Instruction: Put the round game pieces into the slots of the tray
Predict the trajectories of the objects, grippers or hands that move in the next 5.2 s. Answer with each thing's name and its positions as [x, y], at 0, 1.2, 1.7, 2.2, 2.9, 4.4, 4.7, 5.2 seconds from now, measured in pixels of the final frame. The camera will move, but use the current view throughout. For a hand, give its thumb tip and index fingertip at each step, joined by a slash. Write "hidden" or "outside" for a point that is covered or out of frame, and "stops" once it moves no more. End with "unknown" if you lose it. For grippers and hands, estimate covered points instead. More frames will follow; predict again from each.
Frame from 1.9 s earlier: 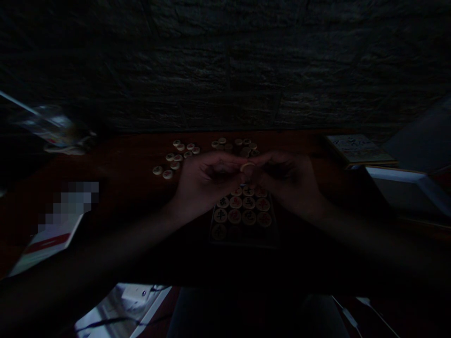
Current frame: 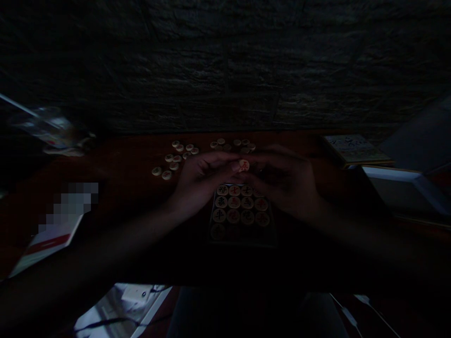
round wooden chess piece with red character: [244, 166] [231, 230] [234, 232] stops
round wooden chess piece with black character: hidden hidden hidden [221, 169] [221, 169] [241, 166] stops
left hand: [244, 165]/[244, 159] [233, 157]/[238, 163] [229, 152]/[234, 159] [218, 155]/[223, 155] [225, 171]/[224, 171] [244, 171]/[244, 163] [243, 169]/[243, 162] [247, 177]/[245, 160]
right hand: [244, 177]/[238, 160] [235, 238]/[233, 232] [247, 184]/[248, 187] [261, 157]/[254, 155] [262, 154]/[255, 153] [242, 170]/[241, 164] [241, 173]/[240, 165] [241, 174]/[240, 166]

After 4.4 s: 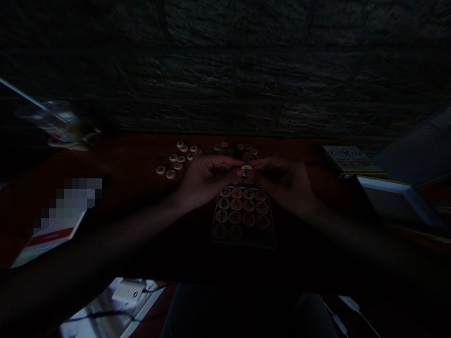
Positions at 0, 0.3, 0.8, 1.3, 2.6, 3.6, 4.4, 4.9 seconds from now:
left hand: [248, 174]/[248, 167] [246, 173]/[246, 166] [250, 180]/[249, 164] [248, 179]/[249, 170] [248, 177]/[253, 167] [252, 185]/[255, 173] [249, 178]/[256, 171] [253, 183]/[256, 172]
right hand: [246, 174]/[245, 168] [245, 177]/[244, 169] [244, 178]/[244, 170] [243, 179]/[242, 175] [246, 177]/[243, 173] [244, 179]/[245, 181] [243, 183]/[248, 179] [245, 179]/[246, 179]

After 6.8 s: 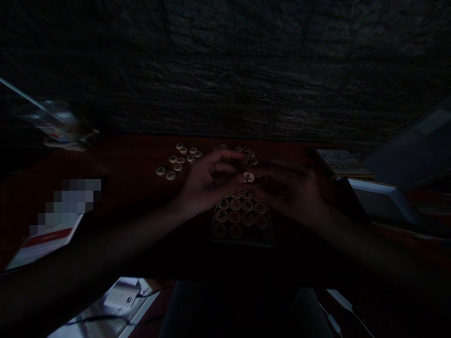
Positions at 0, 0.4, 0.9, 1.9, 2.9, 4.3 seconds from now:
left hand: [249, 179]/[245, 159] [250, 181]/[248, 171] [249, 174]/[248, 172] [253, 177]/[260, 172] [258, 188]/[255, 166] [251, 186]/[255, 169]
right hand: [247, 188]/[243, 174] [248, 190]/[248, 175] [250, 188]/[246, 171] [250, 192]/[247, 172] [251, 180]/[248, 177] [254, 181]/[247, 171]

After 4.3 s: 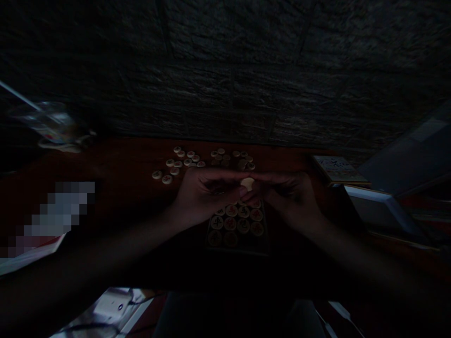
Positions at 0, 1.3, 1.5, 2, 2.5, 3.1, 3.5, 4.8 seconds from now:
round wooden chess piece with black character: [247, 183] [247, 183] [248, 182] [248, 186] [248, 181] [243, 199] [246, 235] [245, 241]
left hand: [248, 193]/[252, 176] [250, 190]/[252, 180] [247, 183]/[250, 177] [253, 191]/[252, 180] [246, 178]/[250, 171] [238, 167]/[240, 173] [233, 169]/[239, 175] [236, 172]/[241, 176]
right hand: [250, 189]/[244, 178] [244, 191]/[247, 186] [241, 195]/[246, 185] [245, 197]/[244, 185] [249, 192]/[244, 174] [246, 211]/[241, 198] [257, 244]/[249, 237] [257, 246]/[245, 260]

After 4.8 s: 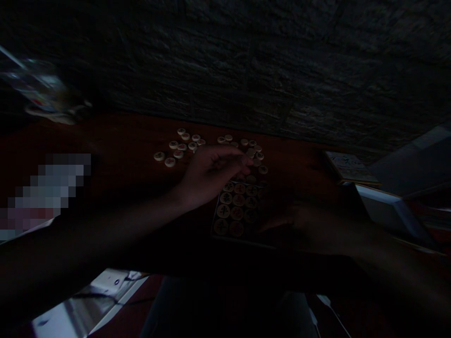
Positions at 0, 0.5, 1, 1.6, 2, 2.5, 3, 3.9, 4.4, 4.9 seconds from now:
round wooden chess piece with black character: [263, 169] [263, 169] [263, 169] [263, 169] [271, 157] [262, 148] [264, 159] [262, 157] [265, 161] [266, 159]
left hand: [250, 159]/[254, 164] [248, 158]/[253, 164] [226, 129]/[233, 137] [229, 147]/[236, 150] [241, 149]/[245, 150] [266, 147]/[266, 143] [267, 168]/[271, 154] [269, 166]/[269, 150] [267, 159]/[267, 153] [266, 172]/[272, 158]
right hand: [264, 239]/[252, 251] [278, 230]/[267, 239] [278, 178]/[273, 178] [260, 172]/[259, 172] [268, 159]/[270, 153] [266, 144]/[264, 138] [265, 158]/[266, 155] [268, 160]/[265, 151] [265, 165]/[264, 158] [267, 160]/[267, 158]

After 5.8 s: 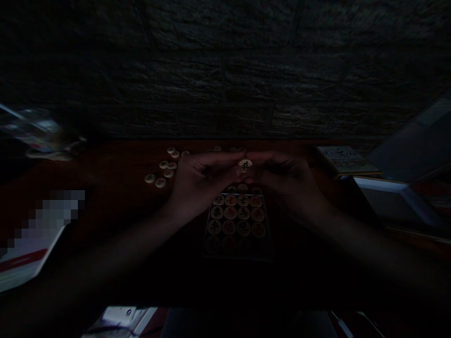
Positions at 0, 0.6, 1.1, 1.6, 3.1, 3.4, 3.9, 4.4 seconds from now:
left hand: [250, 169]/[247, 154] [252, 179]/[253, 163] [248, 163]/[247, 156] [245, 165]/[247, 160] [248, 171]/[244, 155] [245, 169]/[241, 153] [249, 168]/[245, 156] [250, 173]/[246, 159]
right hand: [250, 171]/[249, 157] [246, 169]/[248, 166] [248, 172]/[247, 156] [243, 178]/[243, 161] [245, 178]/[247, 162] [245, 175]/[247, 161] [244, 174]/[244, 162] [243, 180]/[245, 163]

